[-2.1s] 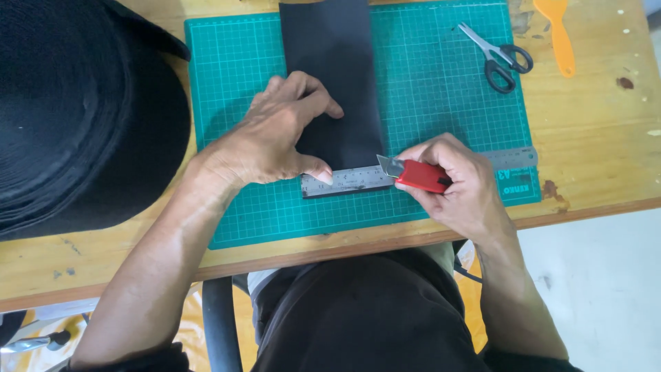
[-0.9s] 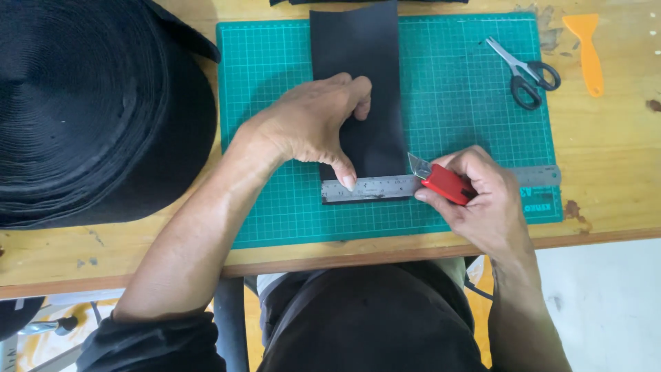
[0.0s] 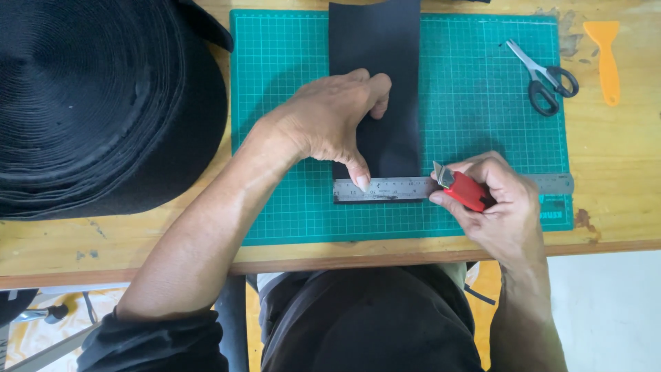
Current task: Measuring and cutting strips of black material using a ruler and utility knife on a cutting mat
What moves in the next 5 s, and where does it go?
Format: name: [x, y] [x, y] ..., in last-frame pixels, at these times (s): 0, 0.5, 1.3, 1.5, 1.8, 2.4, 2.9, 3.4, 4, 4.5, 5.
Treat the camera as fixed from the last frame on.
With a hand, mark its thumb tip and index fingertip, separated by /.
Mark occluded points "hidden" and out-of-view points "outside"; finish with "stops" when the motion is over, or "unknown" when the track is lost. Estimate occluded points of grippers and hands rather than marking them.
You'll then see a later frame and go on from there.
red utility knife: [465, 190] [466, 196] [465, 206] stops
right hand: [430, 198]/[452, 183] [429, 191]/[455, 193] [445, 189]/[463, 202] [452, 189]/[468, 203] [453, 189]/[466, 201] [449, 190]/[466, 202] [448, 188]/[467, 202] [450, 191]/[467, 203] stops

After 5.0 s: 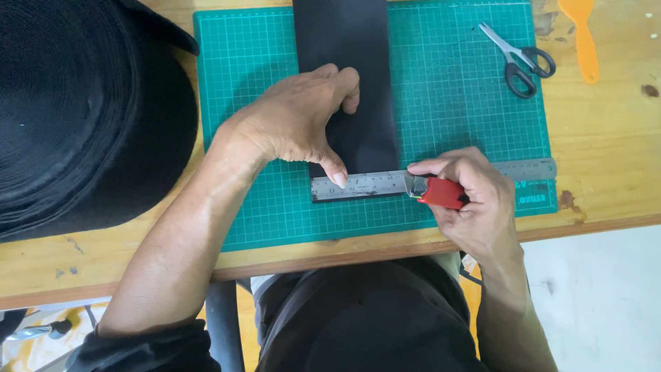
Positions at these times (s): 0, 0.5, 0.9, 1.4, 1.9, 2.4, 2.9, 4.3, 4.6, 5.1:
red utility knife: [442, 192] [441, 189] [440, 187] [439, 185] [439, 186] [440, 185] [439, 188] [440, 186] [440, 186] [496, 174]
left hand: [341, 191]/[348, 114] [339, 189]/[348, 114] [340, 190]/[348, 115] [341, 189]/[349, 119] [345, 179]/[357, 183] [352, 200]/[358, 187] [349, 204]/[361, 181] [356, 181]/[375, 189] [361, 186]/[375, 189] [364, 187]/[374, 192]
right hand: [430, 182]/[447, 192] [418, 184]/[445, 189] [426, 181]/[443, 187] [418, 186]/[441, 185] [418, 186]/[440, 183] [414, 184]/[442, 189] [413, 184]/[432, 184] [418, 184]/[445, 185] [415, 185]/[444, 184] [453, 183]/[462, 162]

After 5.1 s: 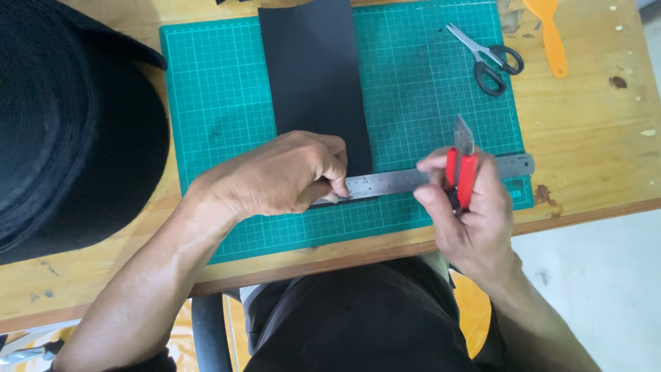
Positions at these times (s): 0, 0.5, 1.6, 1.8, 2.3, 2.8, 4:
red utility knife: [461, 176] [420, 251] [396, 287] [398, 278] [392, 278] stops
right hand: [421, 187]/[428, 166] [411, 269]/[410, 209] [383, 252]/[382, 241] [393, 242]/[391, 225] [387, 239]/[385, 223] stops

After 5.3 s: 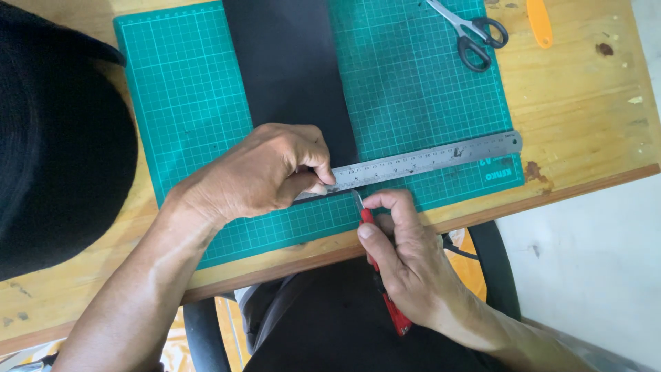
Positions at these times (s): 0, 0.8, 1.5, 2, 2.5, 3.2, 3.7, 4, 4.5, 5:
black rectangular strip of material: [295, 93] [295, 93] [295, 93] [295, 93] [295, 90] [291, 85] [294, 82] [294, 82] [295, 80] [291, 64]
steel ruler: [396, 166] [396, 167] [397, 150] [397, 147] [398, 145] [404, 146] [410, 144] [412, 148] [434, 132] [434, 132]
red utility knife: [378, 267] [376, 266] [383, 268] [377, 271] [400, 222] [374, 141] [382, 143] [384, 144] [405, 148] [395, 117]
left hand: [329, 185]/[333, 188] [330, 191]/[324, 181] [335, 180]/[325, 167] [336, 181]/[325, 164] [329, 190]/[342, 180] [326, 162]/[334, 169] [323, 150]/[329, 167] [324, 150]/[332, 164] [337, 161]/[336, 169] [338, 132]/[343, 124]
right hand: [364, 227]/[366, 211] [363, 226]/[367, 214] [364, 223]/[369, 214] [363, 235]/[368, 218] [397, 206]/[383, 186] [354, 154]/[356, 127] [350, 149]/[360, 119] [350, 152]/[362, 124] [367, 132]/[376, 131] [359, 112]/[372, 94]

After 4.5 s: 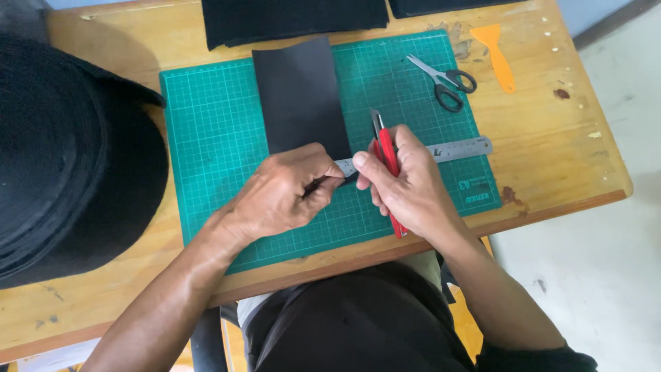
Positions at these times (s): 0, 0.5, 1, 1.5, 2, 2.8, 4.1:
black rectangular strip of material: [303, 118] [300, 106] [301, 105] [300, 105] [300, 104] [300, 105] [307, 123]
steel ruler: [390, 160] [390, 160] [390, 160] [390, 160] [390, 160] [390, 160] [379, 139]
red utility knife: [390, 170] [383, 147] [365, 179] [357, 184] [360, 184] [360, 185] [366, 116]
left hand: [335, 181]/[334, 188] [336, 158]/[340, 151] [319, 146]/[320, 139] [320, 144]/[321, 137] [320, 144]/[323, 138] [320, 148]/[325, 143] [260, 88]/[244, 70]
right hand: [359, 157]/[368, 158] [353, 142]/[364, 129] [356, 155]/[345, 148] [342, 164]/[344, 149] [342, 166]/[346, 149] [340, 166]/[343, 150] [362, 147]/[357, 116]

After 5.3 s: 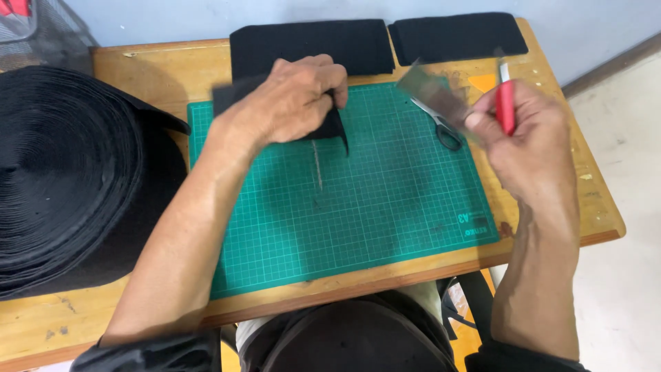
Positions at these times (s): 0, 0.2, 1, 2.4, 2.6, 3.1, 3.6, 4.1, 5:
black rectangular strip of material: [289, 112] [297, 128] [308, 172] [327, 182] [319, 169] [301, 145] [296, 137] stops
steel ruler: [485, 132] [489, 127] [438, 163] [442, 163] [442, 163] [438, 163] [439, 166] [394, 172] [383, 179]
red utility knife: [506, 109] [515, 107] [414, 130] [383, 105] [383, 106] [389, 122] [389, 131] [339, 173] [390, 172]
left hand: [318, 98]/[337, 106] [354, 134]/[355, 130] [254, 116]/[204, 79] [287, 111]/[282, 98] [274, 100]/[268, 88] [256, 93]/[251, 68] [258, 101]/[243, 87] [266, 102]/[260, 87] [293, 209]/[296, 192]
right hand: [471, 119]/[474, 118] [482, 113]/[487, 108] [407, 142]/[412, 135] [354, 102]/[360, 96] [354, 107]/[359, 96] [376, 142]/[389, 134] [380, 145]/[382, 150] [326, 180]/[330, 177] [369, 187]/[370, 180]

